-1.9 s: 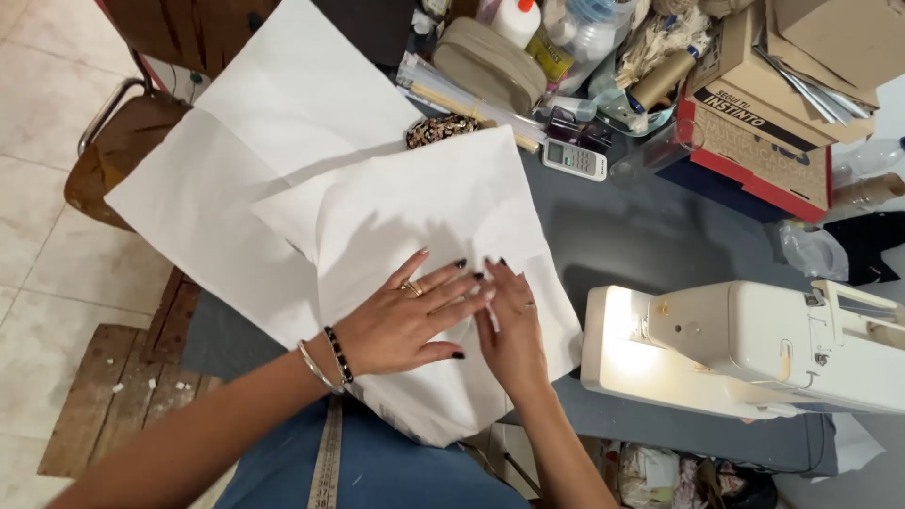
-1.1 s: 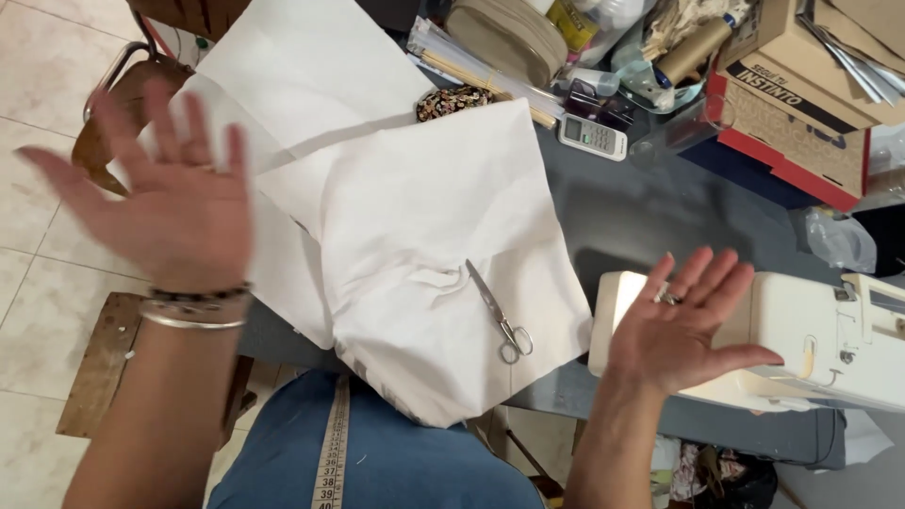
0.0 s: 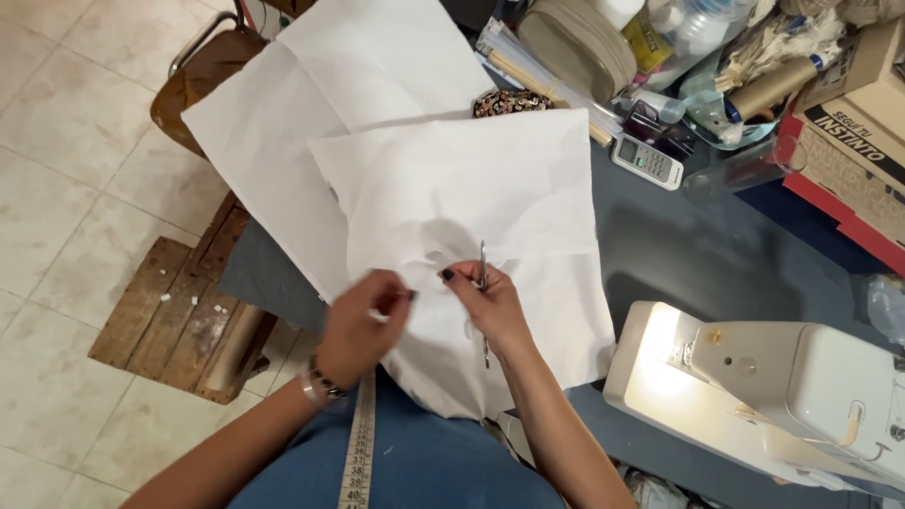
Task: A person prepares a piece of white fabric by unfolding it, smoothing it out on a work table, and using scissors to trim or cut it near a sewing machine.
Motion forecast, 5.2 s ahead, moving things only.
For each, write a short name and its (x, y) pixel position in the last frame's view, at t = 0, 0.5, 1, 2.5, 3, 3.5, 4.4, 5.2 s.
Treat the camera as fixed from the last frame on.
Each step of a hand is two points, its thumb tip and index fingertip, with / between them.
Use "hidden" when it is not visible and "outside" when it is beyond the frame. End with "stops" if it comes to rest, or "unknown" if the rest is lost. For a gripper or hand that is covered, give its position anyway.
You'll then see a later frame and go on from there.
white fabric cover: (474, 247) (478, 246) (574, 179) (418, 204) (443, 208) (449, 211) (441, 215) (421, 208)
metal scissors: (484, 294) (447, 401) hidden (405, 315) (429, 357) (422, 371) (435, 363) (438, 343)
left hand: (410, 299)/(406, 288) (341, 150)/(338, 170) outside (333, 293)/(363, 274) (451, 269)/(443, 267) (435, 257)/(450, 238) (400, 332)/(392, 334) (394, 325)/(386, 336)
right hand: (448, 273)/(448, 270) (426, 421)/(417, 387) (483, 383)/(493, 351) (375, 322)/(395, 276) (387, 362)/(400, 355) (391, 363)/(401, 365) (397, 355)/(400, 355) (410, 347)/(409, 341)

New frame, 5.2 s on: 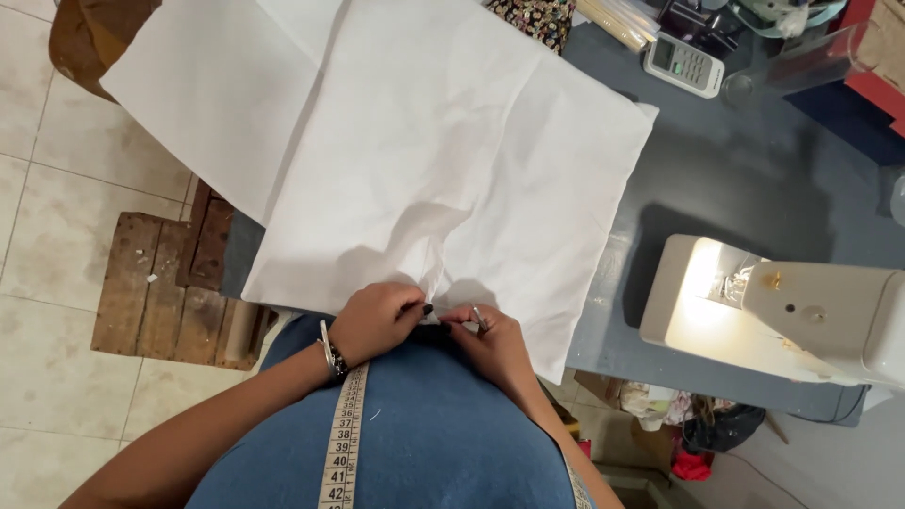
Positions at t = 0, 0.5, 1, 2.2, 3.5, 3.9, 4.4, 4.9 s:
white fabric cover: (445, 184) (451, 177) (444, 174) (495, 183) (474, 178) (486, 182) (473, 201) (416, 229)
metal scissors: (478, 321) (490, 305) (497, 311) (543, 349) (509, 367) (521, 354) (539, 331) (548, 315)
left hand: (426, 306)/(419, 317) (440, 283)/(431, 294) (462, 305)/(476, 297) (499, 334)/(498, 333) (488, 341)/(486, 337) (477, 340)/(471, 336) (445, 343)/(438, 348) (397, 385)/(385, 397)
right hand: (448, 327)/(445, 319) (453, 314)/(452, 312) (468, 319)/(467, 314) (552, 348)/(562, 332) (514, 370)/(512, 371) (500, 354)/(524, 328) (482, 327)/(439, 305) (419, 330)/(427, 329)

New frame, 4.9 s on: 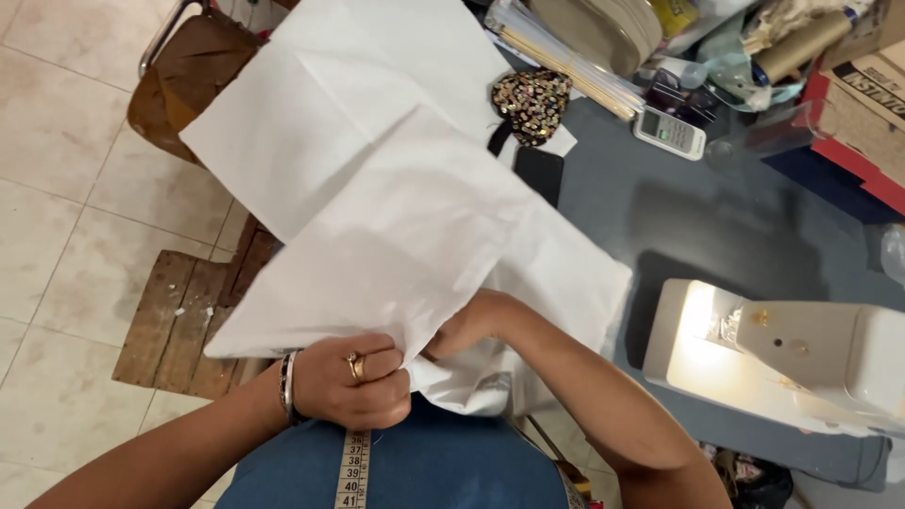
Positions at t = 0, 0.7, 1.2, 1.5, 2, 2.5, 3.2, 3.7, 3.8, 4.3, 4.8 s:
white fabric cover: (431, 254) (448, 246) (460, 246) (466, 237) (451, 214) (451, 224) (426, 227) (435, 226) stops
metal scissors: (547, 329) (560, 299) (578, 303) (555, 360) (604, 381) (517, 308) (503, 337) (500, 308) (494, 312) (495, 302) (493, 294)
left hand: (410, 385)/(399, 396) (430, 309)/(431, 287) (463, 368)/(461, 346) (476, 307)/(508, 290) (434, 279)/(425, 275) (455, 285)/(460, 254) (422, 306)/(420, 282) (402, 302)/(395, 313) (397, 300)/(390, 317) (375, 329)/(395, 295) (438, 310)/(452, 303)
right hand: (429, 352)/(436, 352) (525, 304)/(502, 300) (537, 309)/(543, 317) (460, 390)/(451, 368) (470, 403)/(462, 355) (470, 299)/(470, 296) (470, 298)/(462, 324) (466, 285)/(470, 310) (459, 286)/(469, 313) (463, 276)/(470, 305) (468, 276)/(464, 282)

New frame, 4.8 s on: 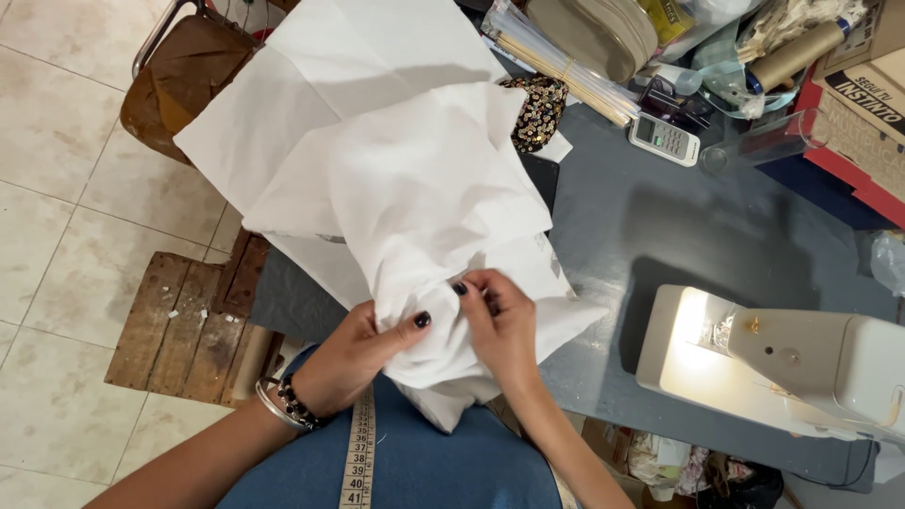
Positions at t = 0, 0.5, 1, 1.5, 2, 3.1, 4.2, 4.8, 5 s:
white fabric cover: (431, 238) (450, 225) (445, 219) (451, 223) (445, 225) (416, 253) stops
metal scissors: (489, 300) (505, 350) (499, 362) (499, 356) (479, 376) (489, 354) (524, 350) (519, 319) (519, 317)
left hand: (434, 317)/(448, 309) (443, 260)/(436, 245) (466, 269)/(446, 266) (440, 261)/(438, 254) (438, 319)/(448, 294) (413, 315)/(412, 355) (418, 319)/(387, 364) (435, 320)/(387, 353) (436, 319)/(393, 350)
right hand: (465, 282)/(460, 288) (490, 318)/(482, 307) (483, 279)/(458, 277) (470, 295)/(462, 279) (451, 283)/(458, 283) (438, 315)/(433, 311) (516, 301)/(495, 309) (479, 321)/(475, 310) (479, 318)/(477, 307)

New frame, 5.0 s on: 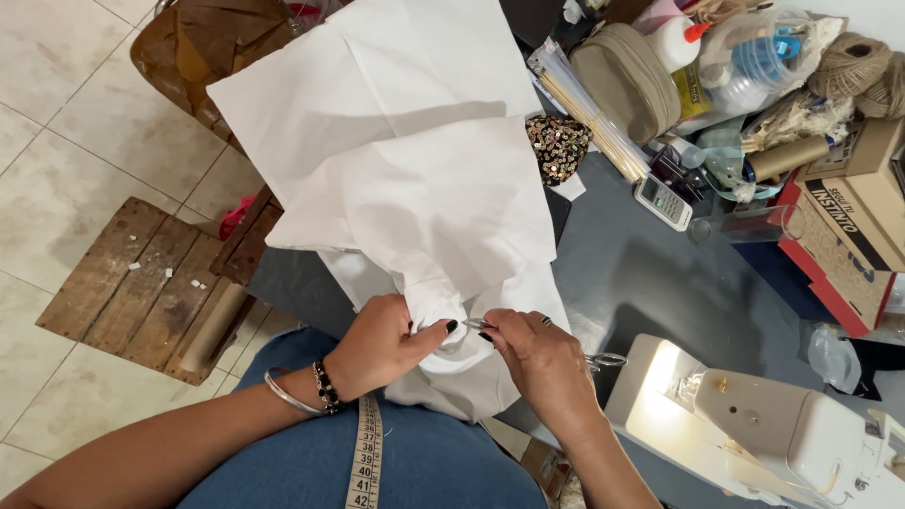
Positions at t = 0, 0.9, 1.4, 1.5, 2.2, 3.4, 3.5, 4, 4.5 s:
white fabric cover: (438, 254) (439, 253) (438, 253) (440, 248) (438, 246) (430, 238) (430, 249) (450, 262) (442, 263)
metal scissors: (530, 339) (520, 332) (588, 273) (606, 290) (602, 296) stops
small sewing pin: hidden hidden hidden hidden hidden hidden (583, 239) (514, 342) (480, 331)
left hand: (449, 326)/(404, 348) (447, 322)/(404, 348) (429, 329)/(382, 347) (424, 326)/(390, 341) (424, 333)/(420, 339) (417, 325)/(390, 345) (420, 325)/(394, 342) (457, 336)/(412, 358) (451, 337)/(409, 360)
right hand: (492, 333)/(492, 322) (486, 328)/(478, 327) (589, 277)/(582, 261) (592, 263)/(587, 245) (588, 136)/(585, 138) (629, 215)/(612, 205) (608, 251)/(592, 240) (530, 354)/(520, 345) (499, 337)/(488, 332)

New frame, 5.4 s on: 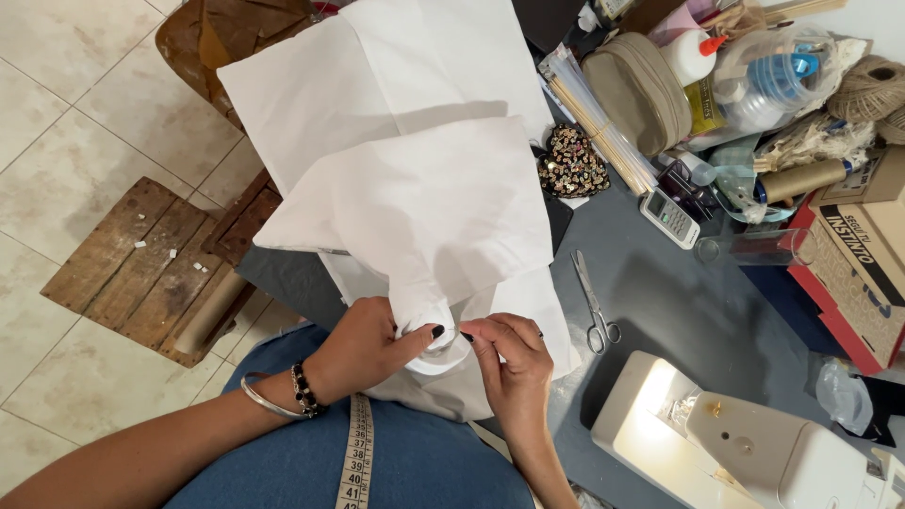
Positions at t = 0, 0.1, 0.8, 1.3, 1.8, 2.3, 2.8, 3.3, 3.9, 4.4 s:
white fabric cover: (431, 254) (432, 254) (432, 253) (433, 253) (439, 246) (465, 252) stops
small sewing pin: (458, 327) (457, 327) (457, 325) (457, 324) (469, 329) (496, 345) stops
left hand: (434, 331)/(388, 351) (434, 331)/(390, 351) (435, 331)/(389, 350) (435, 331)/(394, 351) (444, 332)/(401, 349) (470, 345)/(440, 355) (474, 343)/(442, 350) (473, 342)/(452, 349) (471, 343)/(447, 350) (472, 345)/(445, 354)
right hand: (476, 332)/(464, 325) (475, 333)/(464, 326) (476, 332)/(465, 324) (476, 331)/(465, 323) (487, 339)/(478, 329) (509, 359)/(505, 348) stops

